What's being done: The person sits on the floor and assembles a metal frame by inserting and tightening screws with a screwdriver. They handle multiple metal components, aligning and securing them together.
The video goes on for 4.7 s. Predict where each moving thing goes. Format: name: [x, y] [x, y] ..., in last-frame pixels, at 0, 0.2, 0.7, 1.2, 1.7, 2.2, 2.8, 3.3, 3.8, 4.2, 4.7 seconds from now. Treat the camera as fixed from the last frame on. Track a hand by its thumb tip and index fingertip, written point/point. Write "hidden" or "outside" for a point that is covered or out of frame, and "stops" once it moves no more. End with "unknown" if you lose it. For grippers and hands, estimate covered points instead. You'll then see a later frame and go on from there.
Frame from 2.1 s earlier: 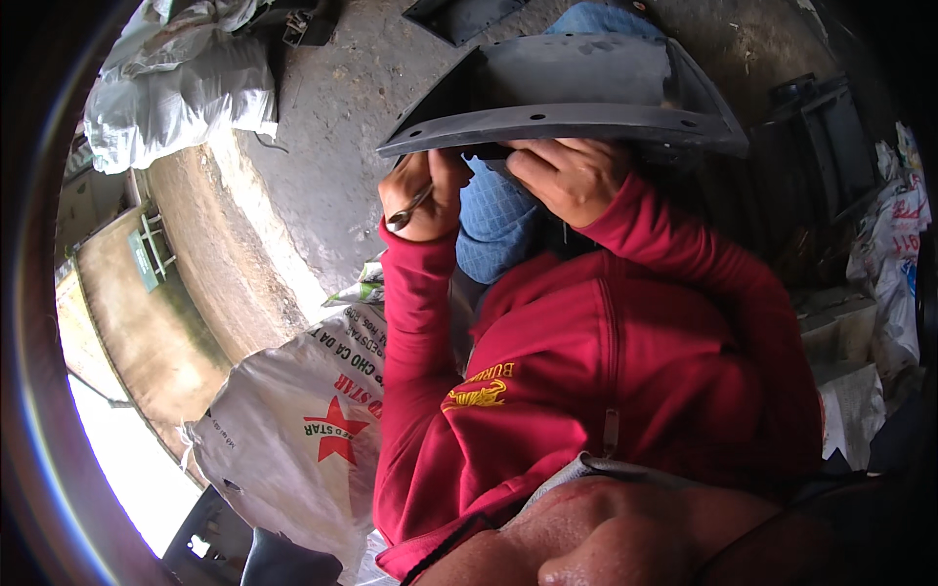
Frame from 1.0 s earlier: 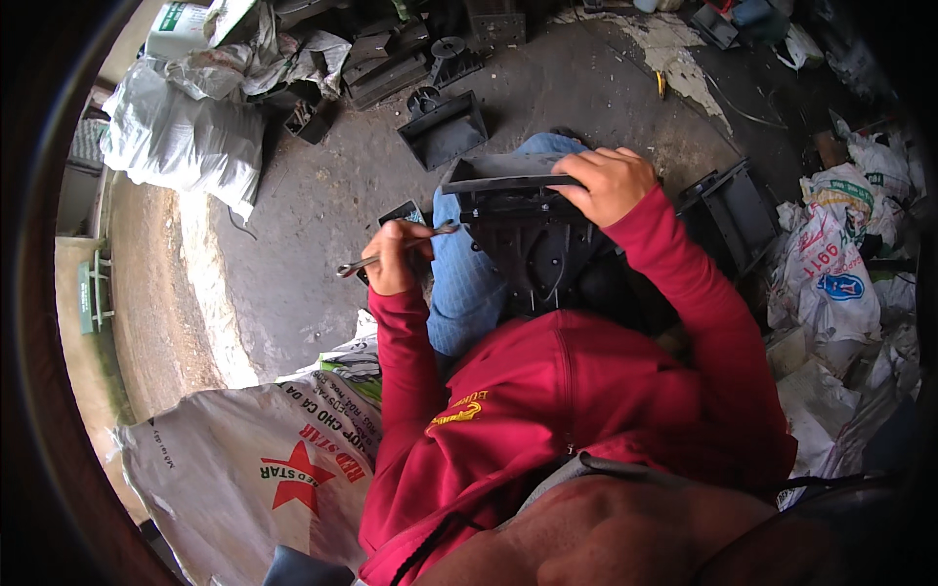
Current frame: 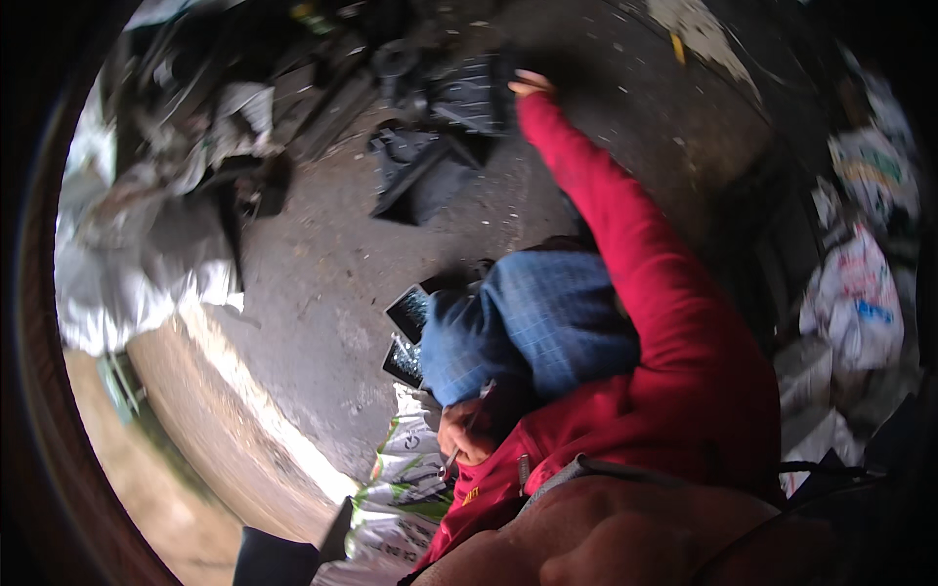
small metal wrench: [466, 428] [459, 423] [473, 375] [453, 392] [458, 387] [429, 381] hidden hidden outside outside outside
black flanged box housing: [787, 233] [787, 233] [787, 233] [787, 233] [796, 230] [826, 249] [525, 370] [522, 337] [525, 328] stops
white Red Star woven sack: outside outside outside outside outside outside outside outside outside [382, 560] [393, 580]
left hand: [445, 416]/[469, 390] [444, 369]/[468, 347] [457, 368]/[480, 348] [435, 386]/[452, 361] [444, 385]/[458, 362] [415, 365]/[425, 354] [404, 405]/[427, 374] [453, 398]/[444, 387] outside outside outside
right hand: [519, 78]/[518, 71] [525, 92]/[520, 79] [749, 280]/[763, 266] [751, 263]/[761, 231] [753, 202]/[764, 213] [857, 276]/[853, 276] [644, 299]/[609, 313] [612, 292]/[599, 275] [629, 230]/[617, 222] [620, 235]/[610, 223] [617, 235]/[606, 223]

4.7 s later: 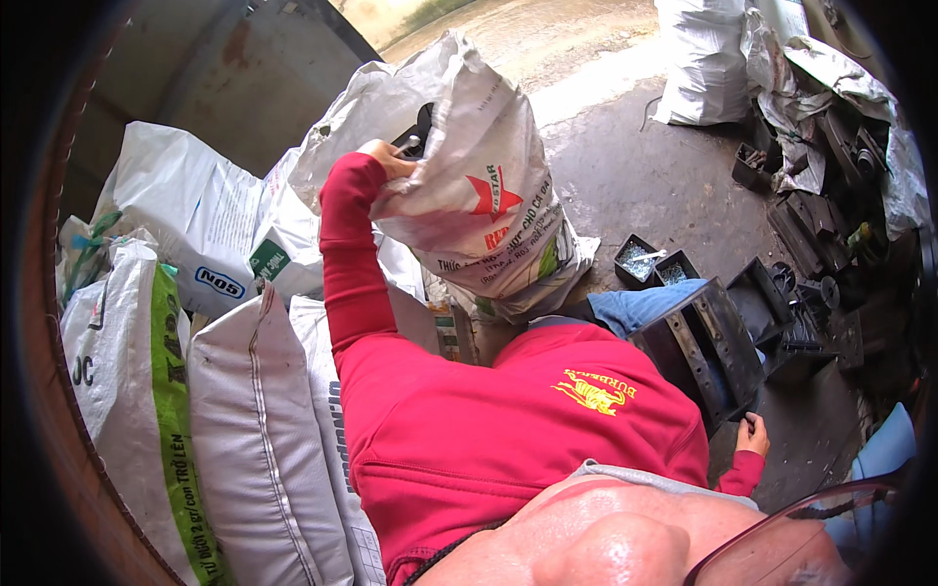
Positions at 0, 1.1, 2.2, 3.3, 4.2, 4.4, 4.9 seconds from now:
small metal wrench: [406, 146] hidden [786, 234] hidden hidden hidden hidden
black flanged box housing: [699, 356] [699, 356] [699, 356] [656, 388] [668, 385] stops
black bracket with round disc: [418, 132] hidden [768, 323] [715, 359] [730, 360] stops
white Red Star woven sack: [462, 176] [481, 178] [456, 172] stops
left hand: [426, 167]/[410, 167] [363, 121]/[363, 124] [767, 279]/[775, 262] [660, 334]/[712, 296] [676, 325]/[730, 297] [676, 326]/[730, 299] [680, 318]/[732, 291]
right hand: [745, 425]/[751, 417] [759, 427]/[766, 420] [820, 378]/[780, 337] [694, 416]/[750, 389] [694, 418]/[751, 399] stops

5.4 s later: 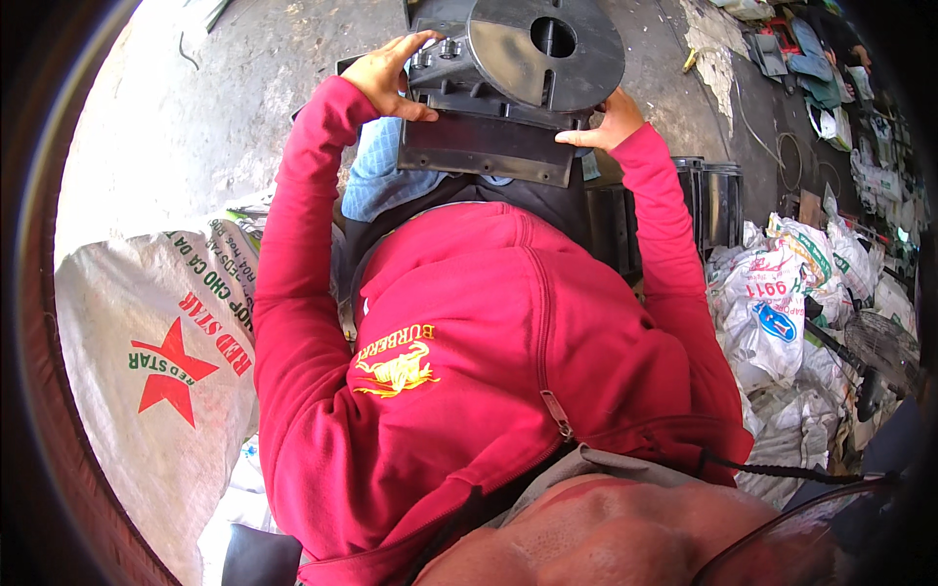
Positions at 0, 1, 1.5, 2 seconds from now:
small metal wrench: hidden [270, 58] [343, 90] hidden
black flanged box housing: [487, 146] [468, 119] [505, 132] [555, 139]
black bracket with round disc: [516, 62] [548, 86] [594, 136] [638, 199]
left hand: [433, 115]/[437, 33] [298, 52]/[310, 49] [362, 93]/[356, 95] [390, 84]/[388, 82]
right hand: [562, 139]/[579, 71] [579, 149]/[578, 90] [633, 127]/[648, 91] [703, 156]/[713, 138]

